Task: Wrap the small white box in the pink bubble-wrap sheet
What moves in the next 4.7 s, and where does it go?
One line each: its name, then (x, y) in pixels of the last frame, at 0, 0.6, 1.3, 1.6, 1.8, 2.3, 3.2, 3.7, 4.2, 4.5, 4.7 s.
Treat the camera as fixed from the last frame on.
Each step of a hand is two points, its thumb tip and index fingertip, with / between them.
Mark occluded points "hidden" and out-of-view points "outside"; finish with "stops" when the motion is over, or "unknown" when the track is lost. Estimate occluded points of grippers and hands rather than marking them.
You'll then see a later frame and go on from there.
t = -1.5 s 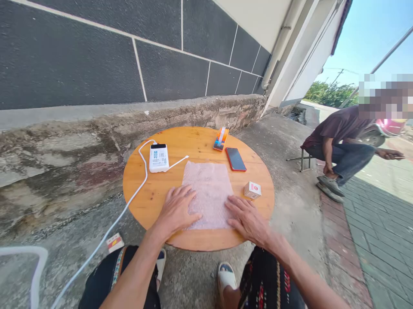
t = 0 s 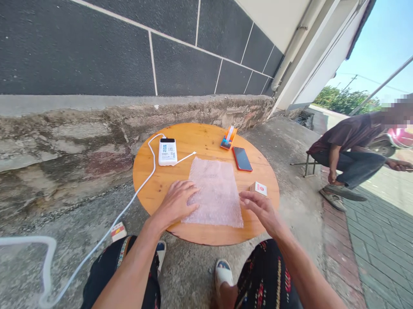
small white box with red logo: (260, 189) (258, 191) (217, 189) (212, 189) (213, 190) (213, 189) stops
pink bubble-wrap sheet: (214, 192) (214, 192) (214, 192) (214, 192) (214, 192) (214, 192) (214, 192) (212, 179) (216, 186) stops
left hand: (195, 204)/(200, 192) (197, 194)/(202, 192) (197, 198)/(201, 193) (197, 198)/(200, 194) (197, 198)/(201, 193) (197, 198)/(201, 193) (203, 199)/(207, 192) (204, 194)/(207, 188) (205, 198)/(208, 200) (201, 203)/(203, 205) (202, 202)/(204, 205)
right hand: (244, 199)/(240, 194) (260, 195)/(261, 181) (222, 193)/(218, 178) (219, 194)/(214, 179) (219, 195)/(214, 180) (219, 195)/(213, 180) (222, 222)/(217, 223) (226, 189)/(223, 192) (224, 185)/(219, 177) (219, 192)/(212, 177) (219, 192)/(213, 177)

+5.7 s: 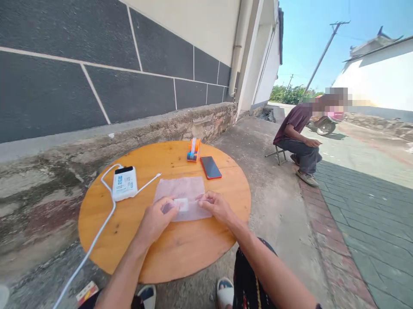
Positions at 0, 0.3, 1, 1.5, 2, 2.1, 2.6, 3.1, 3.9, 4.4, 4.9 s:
small white box with red logo: (181, 204) (181, 204) (181, 204) (170, 216) (172, 215) (172, 216) (173, 217) (175, 219) (178, 220) stops
left hand: (178, 208)/(178, 206) (177, 208)/(175, 211) (173, 216)/(173, 216) (170, 215)/(172, 217) (169, 215)/(170, 218) (169, 215)/(169, 219) (153, 215)/(152, 222) (155, 224)/(152, 232) (164, 217)/(157, 222) (171, 214)/(166, 222) (171, 214)/(166, 220)
right hand: (199, 204)/(202, 206) (201, 205)/(203, 207) (203, 205)/(204, 198) (185, 227)/(176, 224) (183, 225)/(176, 218) (182, 224)/(174, 219) (181, 224)/(176, 221) stops

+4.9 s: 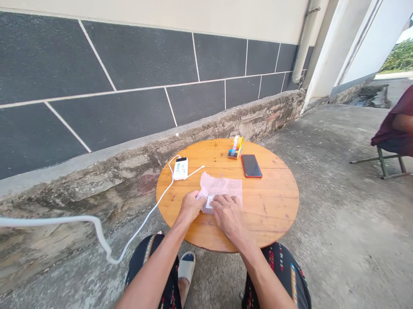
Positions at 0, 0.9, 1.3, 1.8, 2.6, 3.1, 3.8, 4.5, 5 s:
left hand: (207, 199)/(203, 202) (208, 205)/(213, 204) (205, 205)/(215, 208) (206, 208)/(218, 206) (204, 207)/(210, 211) stops
right hand: (214, 208)/(210, 207) (217, 208)/(212, 203) (219, 209)/(213, 198) (215, 208)/(212, 198) (233, 204)/(241, 205) (224, 207)/(231, 214) (224, 202)/(231, 212) (226, 205)/(230, 208) (225, 205)/(228, 207)

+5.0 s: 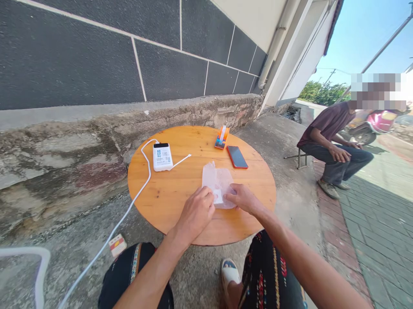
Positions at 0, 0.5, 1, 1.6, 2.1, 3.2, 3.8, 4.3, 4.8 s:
left hand: (210, 200)/(215, 204) (211, 201)/(215, 204) (210, 202)/(218, 197) (211, 203)/(223, 202) (211, 202)/(222, 201) (212, 200)/(220, 200) (214, 199)/(215, 197) stops
right hand: (225, 197)/(229, 198) (222, 193)/(225, 193) (224, 188)/(226, 194) (226, 186)/(228, 192) (222, 185)/(225, 190) (221, 190)/(217, 189) (221, 198)/(206, 178) (222, 203)/(211, 175) (234, 181)/(225, 176)

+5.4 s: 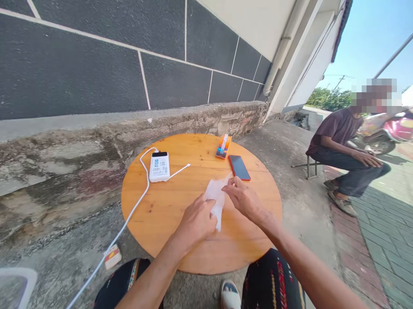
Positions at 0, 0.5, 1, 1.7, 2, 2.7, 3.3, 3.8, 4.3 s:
small white box with red logo: (214, 209) (213, 210) (212, 210) (214, 210) (214, 211) (220, 223) stops
pink bubble-wrap sheet: (216, 200) (214, 204) (213, 202) (214, 202) (215, 202) (220, 211) stops
left hand: (208, 213)/(214, 214) (208, 215)/(218, 206) (207, 215)/(217, 205) (207, 215)/(219, 210) (207, 215)/(219, 209) (213, 230)/(223, 219) (213, 231)/(222, 218) stops
right hand: (229, 190)/(222, 191) (214, 192)/(210, 195) (217, 198)/(210, 194) (225, 198)/(216, 197) (223, 208)/(212, 208) (233, 218)/(222, 215) (231, 210)/(220, 209) (233, 216)/(223, 211) (228, 216)/(217, 213)

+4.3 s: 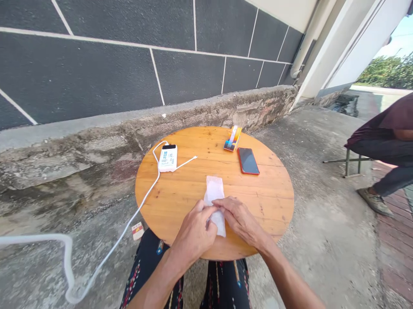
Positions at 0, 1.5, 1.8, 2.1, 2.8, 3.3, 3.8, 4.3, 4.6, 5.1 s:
small white box with red logo: (216, 213) (211, 216) (211, 216) (211, 215) (213, 209) (213, 208) (213, 210) (214, 211) (213, 210) (212, 204)
left hand: (208, 223)/(221, 210) (199, 211)/(211, 201) (203, 207)/(220, 205) (201, 209)/(217, 202) (199, 208)/(213, 195) (203, 215)/(215, 200) (206, 186)/(209, 186) (211, 185)/(213, 188) (210, 186)/(213, 190) (210, 187)/(208, 186)
right hand: (224, 208)/(214, 204) (216, 231)/(210, 221) (218, 230)/(210, 221) (216, 225)/(211, 216) (215, 206)/(214, 205) (213, 219)/(214, 203) (217, 221)/(214, 206) (217, 223)/(214, 206) (216, 220)/(216, 209) (213, 208)/(212, 202)

